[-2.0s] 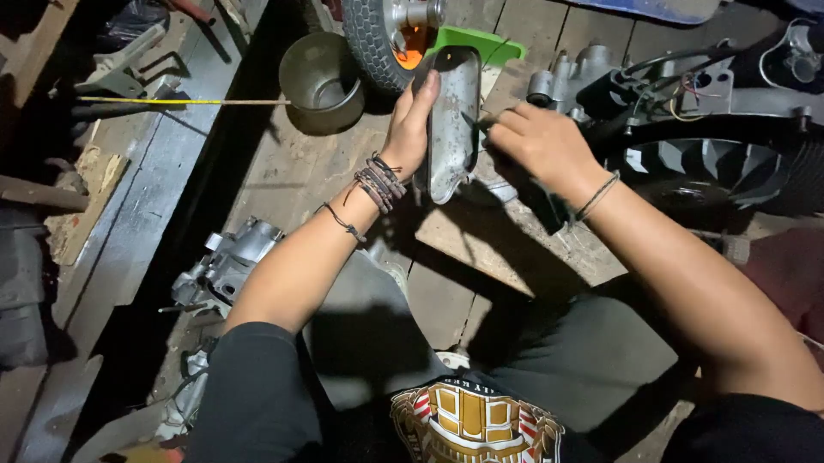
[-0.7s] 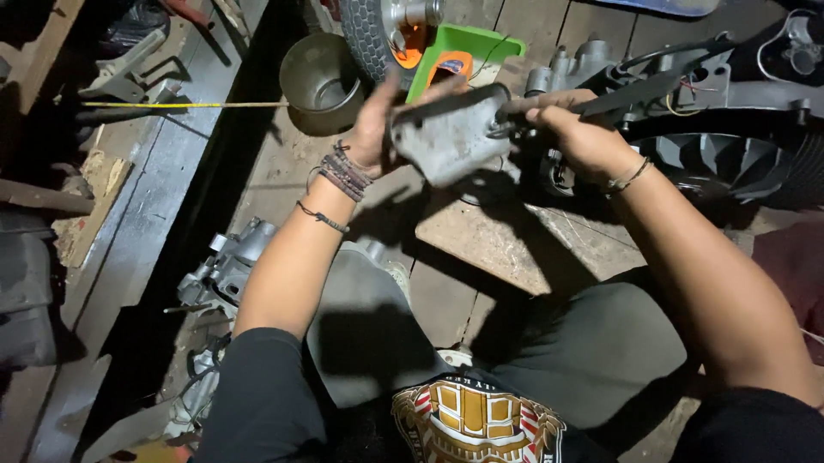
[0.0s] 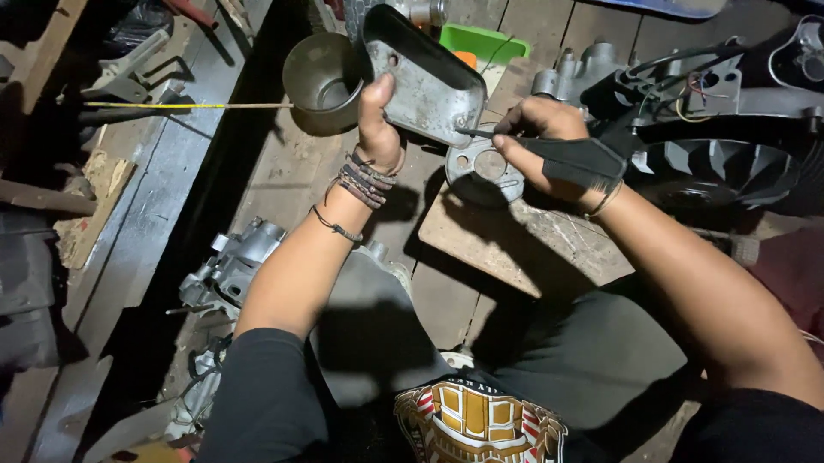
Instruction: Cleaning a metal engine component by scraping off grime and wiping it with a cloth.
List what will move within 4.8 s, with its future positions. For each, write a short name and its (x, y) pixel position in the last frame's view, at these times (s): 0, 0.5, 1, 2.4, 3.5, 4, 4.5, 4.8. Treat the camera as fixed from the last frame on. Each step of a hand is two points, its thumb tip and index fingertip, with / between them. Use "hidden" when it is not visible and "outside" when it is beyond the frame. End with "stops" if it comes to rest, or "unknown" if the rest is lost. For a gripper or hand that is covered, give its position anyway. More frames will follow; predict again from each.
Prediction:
grey metal engine cover: (426, 85) (434, 94) (432, 93) (437, 96) (440, 115) (446, 117) stops
black pointed scraping tool: (566, 157) (564, 162) (556, 178) (556, 179) (542, 171) (534, 175) (535, 170) (540, 168)
left hand: (378, 88)/(396, 81) (407, 109)/(410, 97) (383, 94)/(402, 101) (392, 93)/(417, 86) (406, 68)/(428, 59) (414, 71)/(443, 63) (424, 73)/(457, 68) (422, 74)/(454, 69)
right hand: (504, 142)/(507, 135) (502, 143)/(510, 146) (494, 142)/(506, 143) (488, 155)/(500, 154) (491, 155)/(500, 146) (488, 162)/(498, 149) (481, 168)/(494, 164) (491, 158)/(495, 149)

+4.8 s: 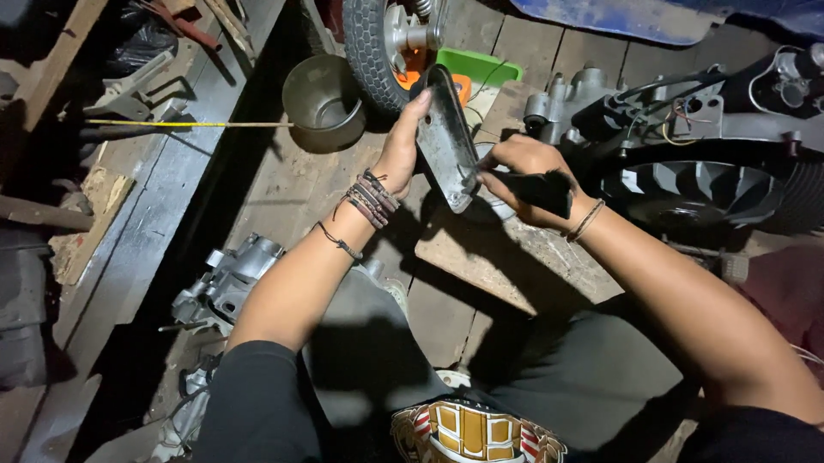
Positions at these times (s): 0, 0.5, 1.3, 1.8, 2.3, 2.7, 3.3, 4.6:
grey metal engine cover: (445, 141) (446, 145) (462, 184) (459, 189) (456, 188) (454, 196) (452, 194) (454, 188)
black pointed scraping tool: (534, 189) (539, 175) (563, 167) (559, 179) (560, 173) (551, 189) (548, 190) (603, 162)
left hand: (421, 99)/(451, 94) (422, 91)/(441, 97) (452, 104)/(473, 129) (442, 104)/(466, 124) (441, 116)/(462, 113) (444, 113)/(460, 132) (448, 111)/(464, 138) (447, 118)/(453, 110)
right hand: (487, 179)/(490, 171) (484, 185)/(485, 180) (504, 150)/(502, 145) (504, 153)/(505, 147) (501, 159)/(503, 151) (497, 171)/(503, 168) (502, 173)/(511, 169) (539, 143)/(539, 133)

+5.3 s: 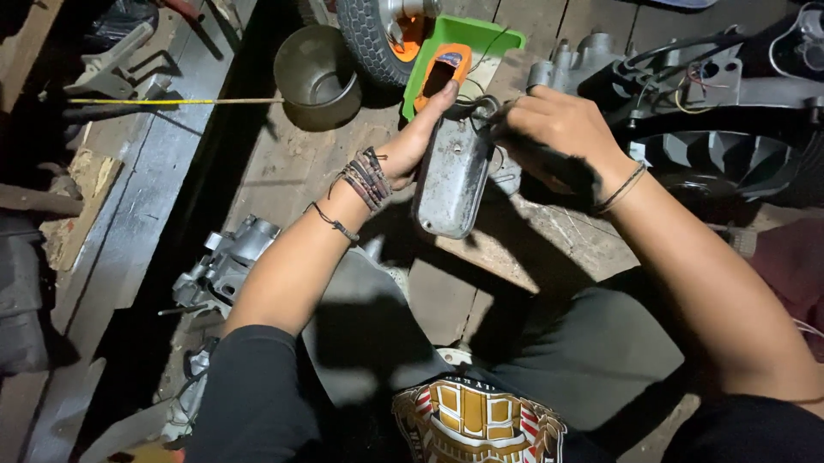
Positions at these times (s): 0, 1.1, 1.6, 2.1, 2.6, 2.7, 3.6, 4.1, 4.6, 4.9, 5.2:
grey metal engine cover: (453, 172) (435, 170) (436, 94) (413, 102) (417, 105) (409, 98) (414, 97) (403, 92) (399, 92) (406, 94) (415, 97)
black pointed scraping tool: (556, 165) (522, 144) (518, 117) (564, 130) (539, 169) (533, 175) (531, 182) (510, 209) (509, 202) stops
left hand: (449, 91)/(463, 84) (413, 75)/(461, 102) (359, 113)/(396, 57) (355, 74)/(394, 55) (353, 72)/(414, 40) (336, 71)/(402, 52) (346, 100)/(393, 42) (327, 96)/(359, 48) (318, 100)/(353, 47) (327, 98)/(368, 44) (337, 101)/(394, 40)
right hand: (512, 143)/(511, 132) (497, 130)/(513, 139) (477, 134)/(474, 153) (504, 125)/(509, 143) (479, 150)/(467, 136) (466, 157)/(457, 147) (465, 153)/(468, 135) (447, 175)/(467, 171) (463, 161)/(463, 150) (460, 166)/(466, 158) (461, 175)/(474, 171)

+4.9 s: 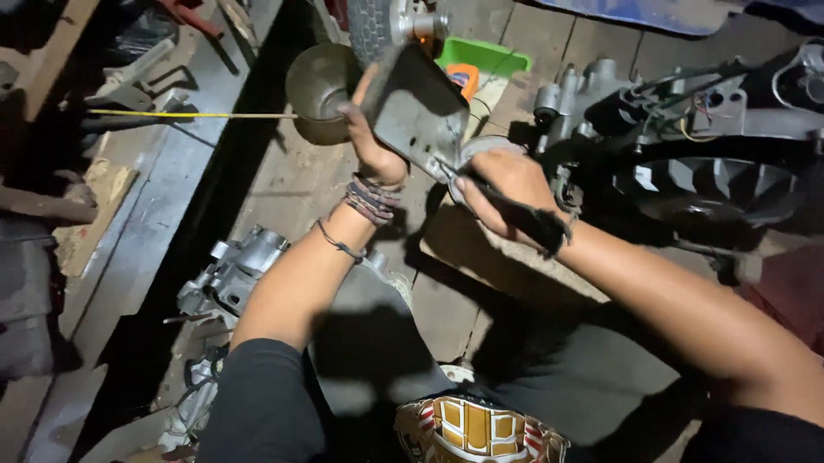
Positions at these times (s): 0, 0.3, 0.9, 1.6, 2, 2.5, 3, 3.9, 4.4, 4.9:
black pointed scraping tool: (516, 213) (518, 218) (519, 219) (519, 220) (531, 217) (541, 222) (536, 233) (519, 231) (514, 224) (516, 232)
left hand: (340, 112)/(381, 62) (350, 115)/(407, 59) (328, 98)/(379, 66) (355, 104)/(370, 70) (355, 103)/(375, 69) (338, 101)/(370, 58) (340, 102)/(362, 60) (364, 90)/(411, 62) (350, 106)/(369, 68) (351, 100)/(369, 70)
right hand: (466, 181)/(472, 174) (467, 189)/(479, 187) (467, 190)/(481, 187) (473, 185)/(491, 185) (476, 190)/(495, 186) (479, 196)/(496, 189) (473, 203)/(486, 195) (472, 186)/(486, 181) (472, 186)/(479, 181) (471, 182)/(478, 181)

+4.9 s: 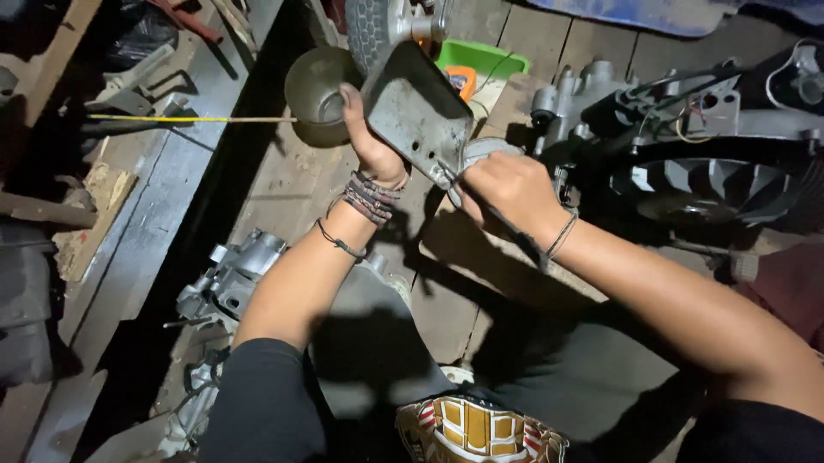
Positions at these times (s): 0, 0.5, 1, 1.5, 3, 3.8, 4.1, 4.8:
grey metal engine cover: (417, 112) (420, 112) (433, 125) (462, 169) (447, 191) (455, 152) (477, 77) (477, 116)
black pointed scraping tool: (512, 231) (519, 195) (543, 186) (581, 153) (615, 142) (553, 89) (572, 88) (652, 131)
left hand: (348, 102)/(366, 71) (357, 79)/(369, 58) (379, 65)/(444, 66) (439, 72)/(473, 94) (456, 119)/(476, 140) (395, 78)/(458, 92) (388, 115)/(434, 91) (450, 95)/(466, 79)
right hand: (467, 182)/(473, 181) (470, 179)/(471, 169) (477, 187)/(485, 184) (507, 140)/(511, 138) (536, 146)/(532, 135) (519, 134)/(520, 151) (522, 120)/(517, 140) (555, 116)/(537, 130)

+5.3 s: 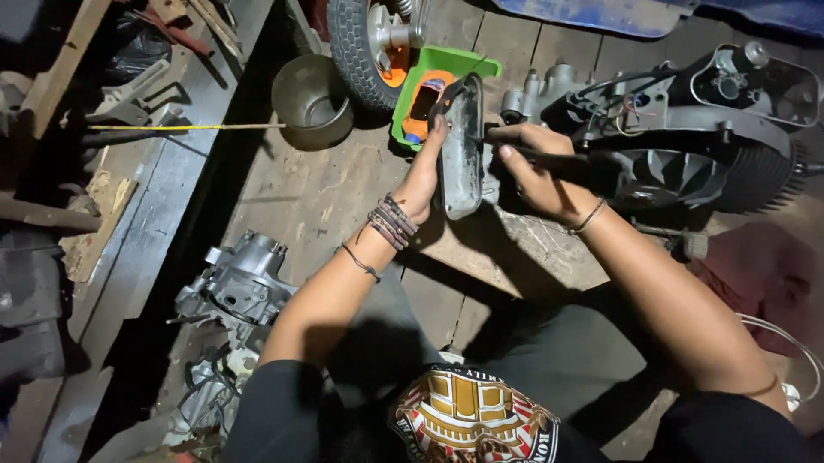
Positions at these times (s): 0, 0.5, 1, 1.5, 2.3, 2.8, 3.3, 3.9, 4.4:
grey metal engine cover: (462, 147) (442, 138) (465, 167) (463, 175) (465, 175) (472, 186) (474, 184) (472, 185) (469, 178)
black pointed scraping tool: (570, 166) (547, 188) (559, 171) (558, 172) (578, 170) (563, 175) (555, 177) (556, 173) (571, 161)
left hand: (442, 107)/(451, 106) (417, 104)/(432, 106) (443, 126)/(471, 137) (443, 121)/(471, 136) (438, 124)/(473, 136) (455, 130)/(475, 144) (464, 124)/(473, 138) (455, 130)/(469, 138) (458, 126)/(481, 141)
right hand: (505, 149)/(491, 139) (474, 176)/(478, 175) (500, 150)/(492, 138) (500, 144)/(497, 131) (517, 136)/(505, 132) (503, 146)/(503, 142) (504, 147)/(496, 143) (506, 145)/(498, 142) (510, 143)/(501, 144)

